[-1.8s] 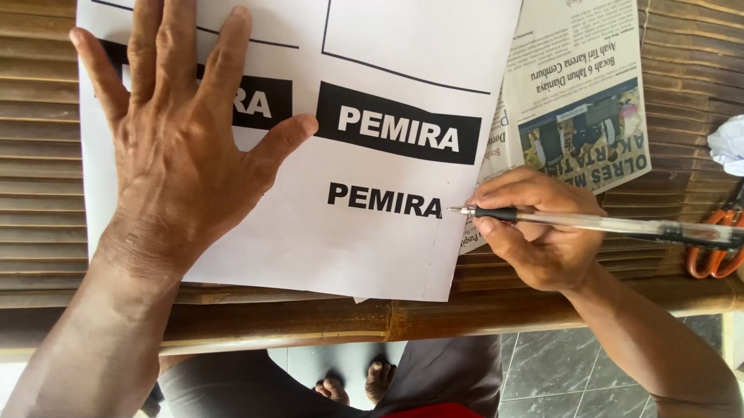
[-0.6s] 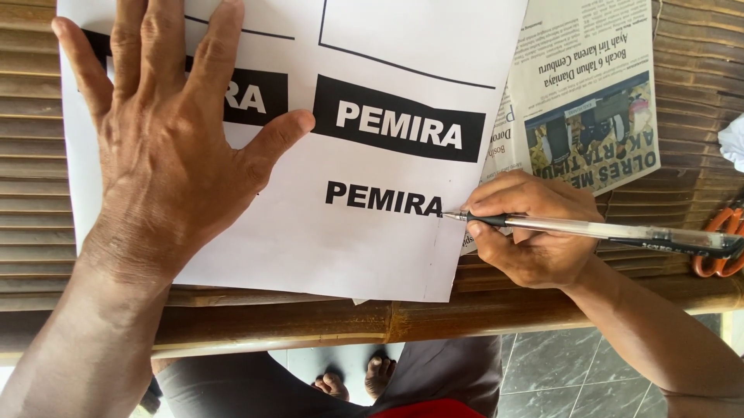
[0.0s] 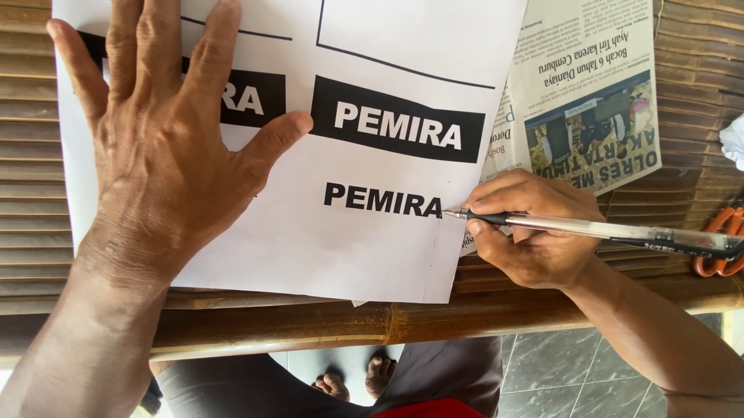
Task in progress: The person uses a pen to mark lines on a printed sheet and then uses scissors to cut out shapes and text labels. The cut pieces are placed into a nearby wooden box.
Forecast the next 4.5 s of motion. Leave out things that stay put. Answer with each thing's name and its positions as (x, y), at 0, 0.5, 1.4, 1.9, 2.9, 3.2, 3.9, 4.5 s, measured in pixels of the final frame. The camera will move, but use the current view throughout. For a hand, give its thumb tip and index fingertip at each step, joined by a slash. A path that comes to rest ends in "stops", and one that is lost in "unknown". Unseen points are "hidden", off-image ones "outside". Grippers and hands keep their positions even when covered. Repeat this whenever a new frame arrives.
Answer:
clear pen with black grip: (595, 229) (598, 229) (597, 233) (598, 232) (595, 231) (596, 234) (592, 229) (604, 215)

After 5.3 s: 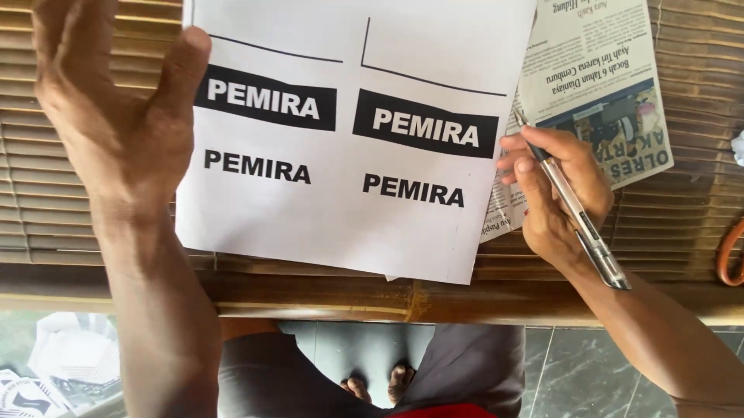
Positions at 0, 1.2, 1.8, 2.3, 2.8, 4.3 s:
clear pen with black grip: (571, 200) (502, 195) (500, 197) (503, 193) (502, 192) (625, 236)
left hand: (205, 24)/outside (335, 164)/(321, 76) (334, 162)/(320, 76) (334, 163)/(321, 74) (334, 163)/(321, 75) (268, 229)/(203, 178)
right hand: (523, 161)/(525, 135) (412, 194)/(421, 182) (412, 195)/(419, 185) (416, 192)/(423, 177) (418, 186)/(423, 174) (576, 186)/(581, 165)

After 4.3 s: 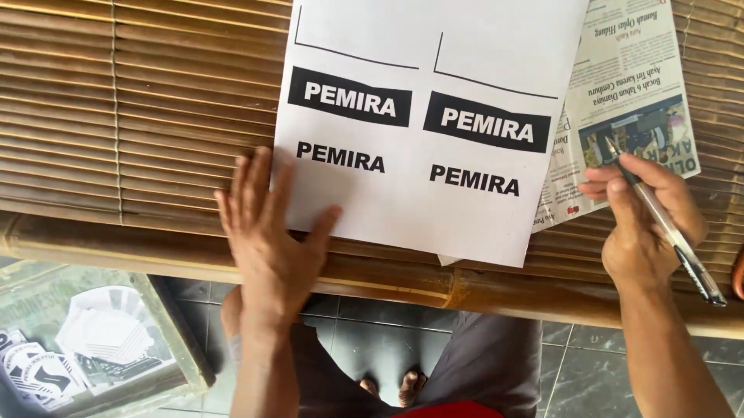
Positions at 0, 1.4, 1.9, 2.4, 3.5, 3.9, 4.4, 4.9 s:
clear pen with black grip: (664, 221) outside outside outside (627, 86) (596, 88) (587, 99) (605, 93)
white sheet with PEMIRA labels: (427, 70) (519, 79) stops
left hand: (336, 207)/(288, 156) (448, 268)/(429, 235) (445, 268)/(422, 235) (445, 267)/(423, 233) (439, 259)/(423, 230) stops
right hand: (617, 178)/(622, 159) outside outside outside (518, 123)/(519, 105) (501, 116)/(501, 106) (492, 120)/(494, 113) (508, 112)/(510, 105)

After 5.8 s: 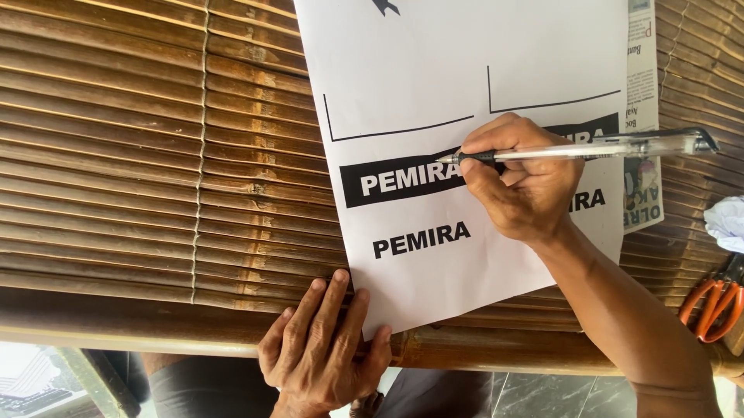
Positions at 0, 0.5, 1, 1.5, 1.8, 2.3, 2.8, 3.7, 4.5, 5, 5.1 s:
clear pen with black grip: (577, 150) (740, 159) (662, 376) (646, 379) (643, 386) (635, 365) (662, 354) (521, 101) (527, 105) (521, 111) (520, 109)
left hand: (381, 330)/(365, 293) (382, 339)/(364, 299) (386, 349)/(358, 322) (383, 337)/(361, 313) (381, 338)/(357, 316) (386, 340)/(355, 318) (400, 351)/(370, 320) (420, 365)/(392, 304) stops
right hand: (466, 158)/(470, 152) (606, 124)/(595, 89) (646, 326)/(666, 318) (638, 326)/(660, 321) (641, 329)/(663, 323) (636, 323)/(663, 320) (662, 329)/(683, 322) (421, 121)/(420, 121) (435, 117)/(434, 118) stops

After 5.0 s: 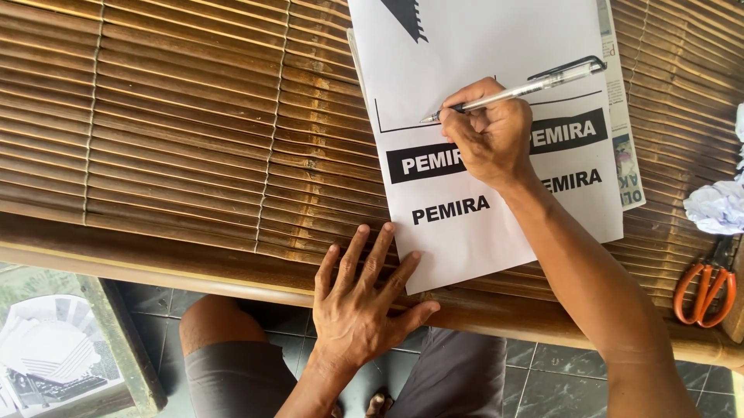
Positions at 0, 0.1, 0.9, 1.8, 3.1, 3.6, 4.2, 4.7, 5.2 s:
clear pen with black grip: (514, 92) (513, 90) outside (660, 270) (662, 251) outside outside (669, 296) (684, 289)
white sheet with PEMIRA labels: (486, 106) (486, 106) (486, 106) (521, 118) (508, 143) stops
white sheet with curved black graphic: hidden hidden hidden outside outside hidden outside (364, 227) (478, 134)
left hand: (441, 301)/(417, 253) (441, 302)/(418, 253) (429, 306)/(400, 260) (443, 212)/(412, 174) outside outside/(144, 333) outside/(27, 247) (267, 201)/(167, 104) (389, 124)/(380, 85)
right hand: (450, 111)/(446, 112) (449, 110)/(447, 111) (650, 198)/(661, 171) (616, 269)/(641, 256) (634, 269)/(669, 259) outside/(576, 341) (449, 349)/(459, 325) (594, 279)/(627, 274) (652, 306)/(667, 280)

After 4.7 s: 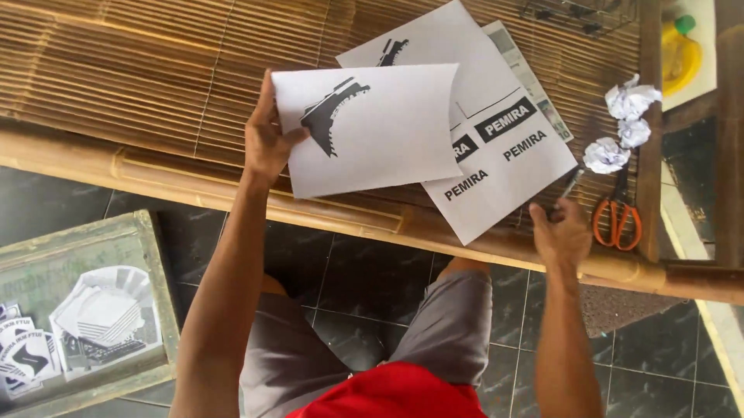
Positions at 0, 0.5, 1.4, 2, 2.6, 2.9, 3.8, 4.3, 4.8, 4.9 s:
clear pen with black grip: (566, 194) (579, 194) (498, 59) (506, 50) (503, 54) (528, 49) (562, 188) stops
white sheet with curved black graphic: (366, 128) (435, 105) (462, 115) (457, 119) (457, 119) (458, 119) (364, 179) (333, 177) (346, 175) (352, 181)
orange-handled scissors: (617, 206) (617, 206) (617, 206) (617, 206) (617, 206) (617, 206) (623, 210) (633, 234) (411, 347) (408, 338)
left hand: (310, 132)/(267, 71) (382, 103)/(376, 83) (405, 126)/(400, 94) (406, 127)/(400, 95) (405, 126)/(399, 96) (405, 126)/(395, 94) (364, 259)/(343, 237) (355, 253)/(339, 232) (361, 257)/(342, 233) (365, 260)/(346, 236)
right hand: (529, 205)/(551, 202) (567, 216)/(577, 201) (457, 87)/(459, 81) (471, 76)/(470, 72) (469, 78)/(467, 74) (487, 71)/(490, 66) (596, 230)/(618, 222) (625, 248)/(636, 222) (411, 355)/(399, 335) (403, 341)/(395, 324)

